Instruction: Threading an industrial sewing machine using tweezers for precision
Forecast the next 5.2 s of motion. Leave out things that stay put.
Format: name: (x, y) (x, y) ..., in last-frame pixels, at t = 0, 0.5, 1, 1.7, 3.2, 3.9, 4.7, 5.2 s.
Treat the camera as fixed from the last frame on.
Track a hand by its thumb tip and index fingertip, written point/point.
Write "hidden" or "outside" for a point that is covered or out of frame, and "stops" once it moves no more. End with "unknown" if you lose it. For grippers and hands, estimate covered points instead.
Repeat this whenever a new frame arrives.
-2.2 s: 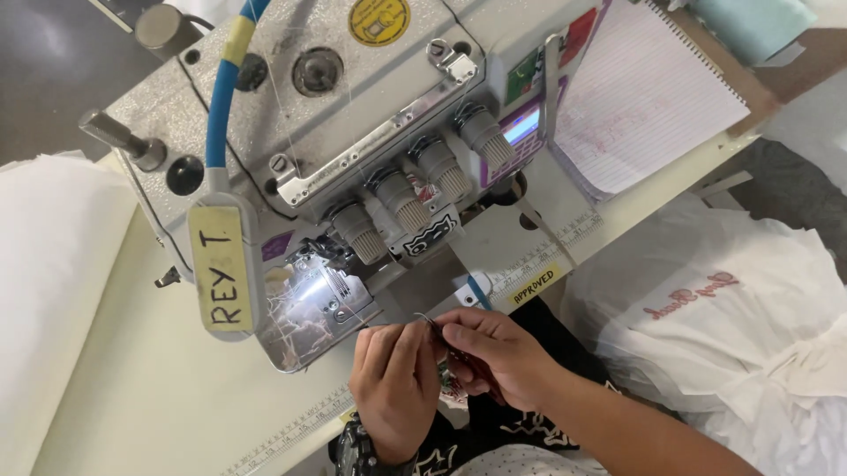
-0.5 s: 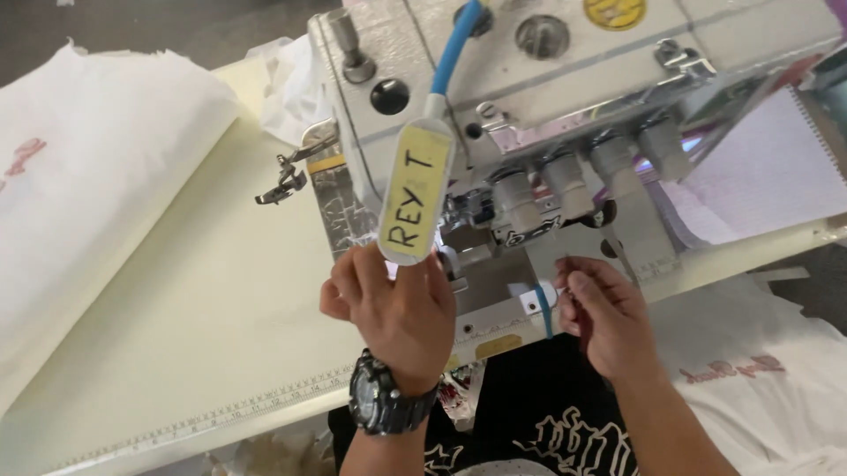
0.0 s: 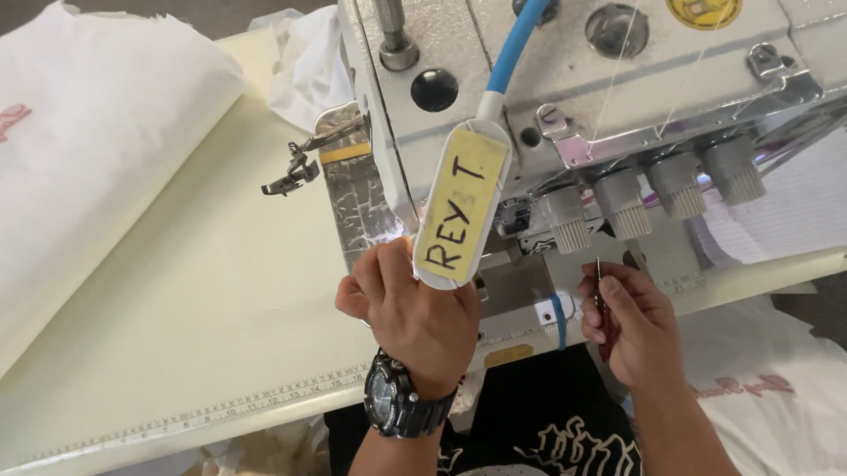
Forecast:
left hand: (441, 282)/(431, 242) (437, 281)/(432, 239) (441, 282)/(429, 241) (443, 281)/(429, 249) (441, 276)/(435, 256) (442, 278)/(435, 256) (443, 272)/(435, 261) (442, 258)/(434, 268)

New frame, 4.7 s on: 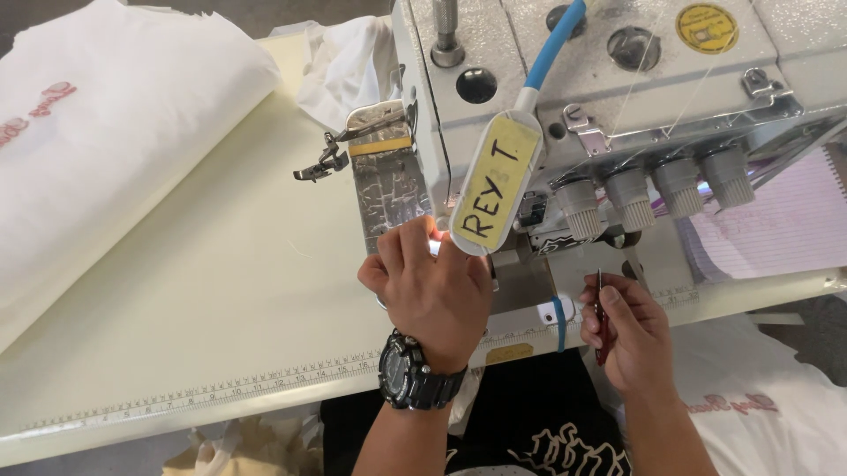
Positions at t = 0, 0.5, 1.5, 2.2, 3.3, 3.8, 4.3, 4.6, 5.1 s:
dark red-handled tweezer-style snips: (601, 319) (600, 317) (602, 321) (601, 318) (601, 321) (604, 315) (514, 293) (520, 291) (527, 287)
left hand: (457, 264)/(452, 251) (457, 251)/(451, 257) (450, 240)/(404, 138) (386, 219)/(399, 215) (449, 239)/(412, 158) (438, 247)/(422, 191) (450, 222)/(418, 167) (455, 220)/(422, 167) (452, 230)/(417, 170)
right hand: (608, 293)/(591, 283) (608, 291)/(591, 282) (605, 288)/(592, 279) (604, 288)/(590, 278) (607, 291)/(590, 282) (572, 310)/(574, 278) (506, 272)/(484, 241) (491, 248)/(466, 224) (516, 266)/(496, 233)

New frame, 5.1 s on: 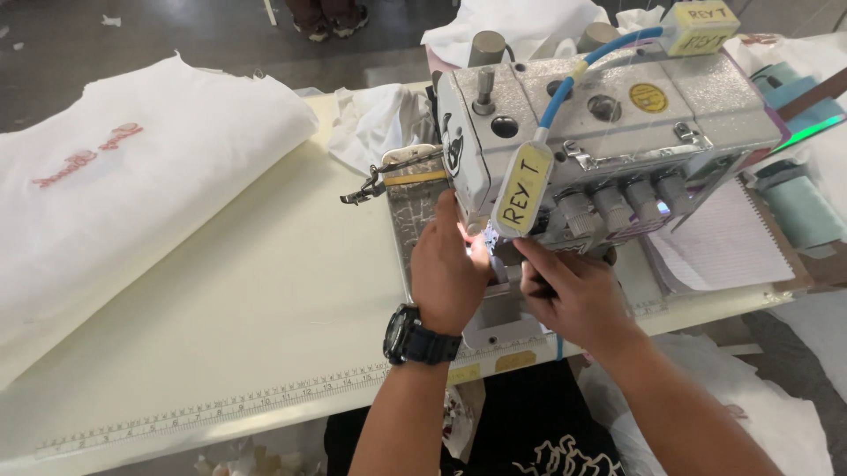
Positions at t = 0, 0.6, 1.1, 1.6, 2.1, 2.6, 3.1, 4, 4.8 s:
dark red-handled tweezer-style snips: (540, 287) (612, 315) (587, 327) (590, 318) (483, 264) (429, 354) (402, 348) hidden (428, 286)
thin white sewing thread: hidden hidden hidden hidden hidden (405, 304) (329, 318) hidden hidden
left hand: (475, 244)/(449, 195) (330, 276)/(319, 254) (452, 257)/(454, 247) (431, 252)/(429, 249) (429, 247)/(424, 251) (400, 283)/(399, 311) (281, 309)/(277, 334) (409, 343)/(424, 360) (127, 342)/(121, 364)
right hand: (529, 272)/(513, 244) (590, 306)/(583, 293) (568, 313)/(565, 302) (565, 302)/(562, 291) (484, 268)/(478, 242) (409, 350)/(411, 335) (387, 330)/(381, 308) outside/(338, 475) (431, 291)/(428, 247)

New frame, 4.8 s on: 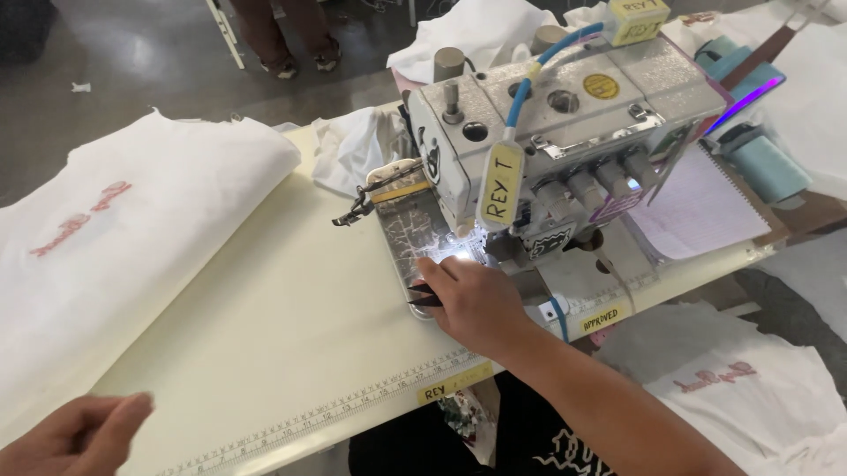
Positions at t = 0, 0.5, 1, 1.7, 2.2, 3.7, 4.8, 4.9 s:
dark red-handled tweezer-style snips: (426, 296) (378, 401) (378, 447) (476, 375) (519, 370) hidden (626, 342) (620, 343)
thin white sewing thread: hidden hidden (424, 303) hidden hidden (382, 312) hidden hidden
left hand: (145, 396)/(141, 419) (233, 387)/(240, 399) (415, 306)/(407, 327) (170, 353)/(175, 366) (292, 284)/(275, 266) (391, 309)/(396, 326) (397, 339)/(389, 302) (426, 374)/(399, 334)
right hand: (430, 301)/(420, 260) (380, 376)/(366, 366) (379, 421)/(362, 407) (456, 366)/(454, 349) (501, 367)/(498, 359) (435, 312)/(414, 284) (613, 346)/(609, 321) (607, 345)/(601, 323)

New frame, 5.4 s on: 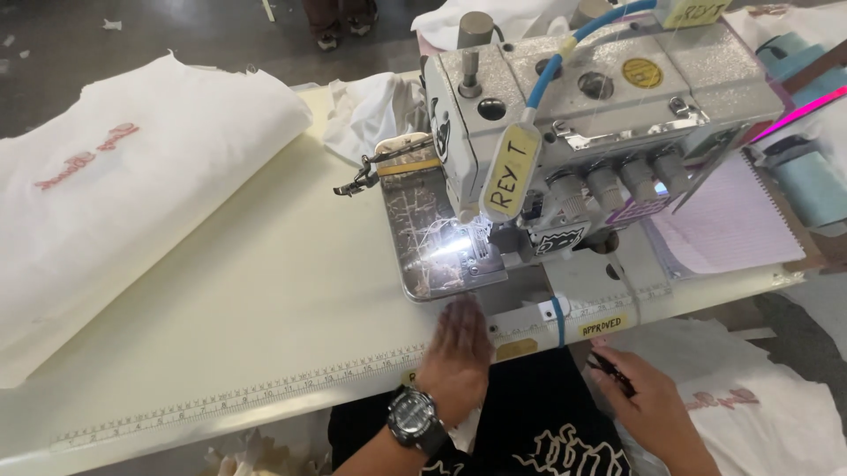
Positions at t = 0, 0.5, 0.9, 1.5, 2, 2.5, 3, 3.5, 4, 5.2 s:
dark red-handled tweezer-style snips: (613, 374) (632, 384) (554, 300) (500, 376) (563, 327) (620, 329) (571, 320) (497, 323) (421, 327) hidden
left hand: (495, 347)/(479, 307) (541, 299)/(536, 291) (532, 303)/(527, 264) (424, 358)/(421, 340) (535, 359)/(508, 307) (539, 352)/(533, 335) (495, 296)/(475, 234) (412, 271)/(415, 255) (426, 184)/(424, 193) unknown
right hand: (596, 374)/(592, 347) (605, 379)/(602, 348) (540, 292)/(537, 278) (499, 369)/(490, 343) (536, 331)/(542, 294) (585, 326)/(593, 294) (543, 321)/(542, 292) (438, 334)/(446, 234) (421, 337)/(430, 254) unknown

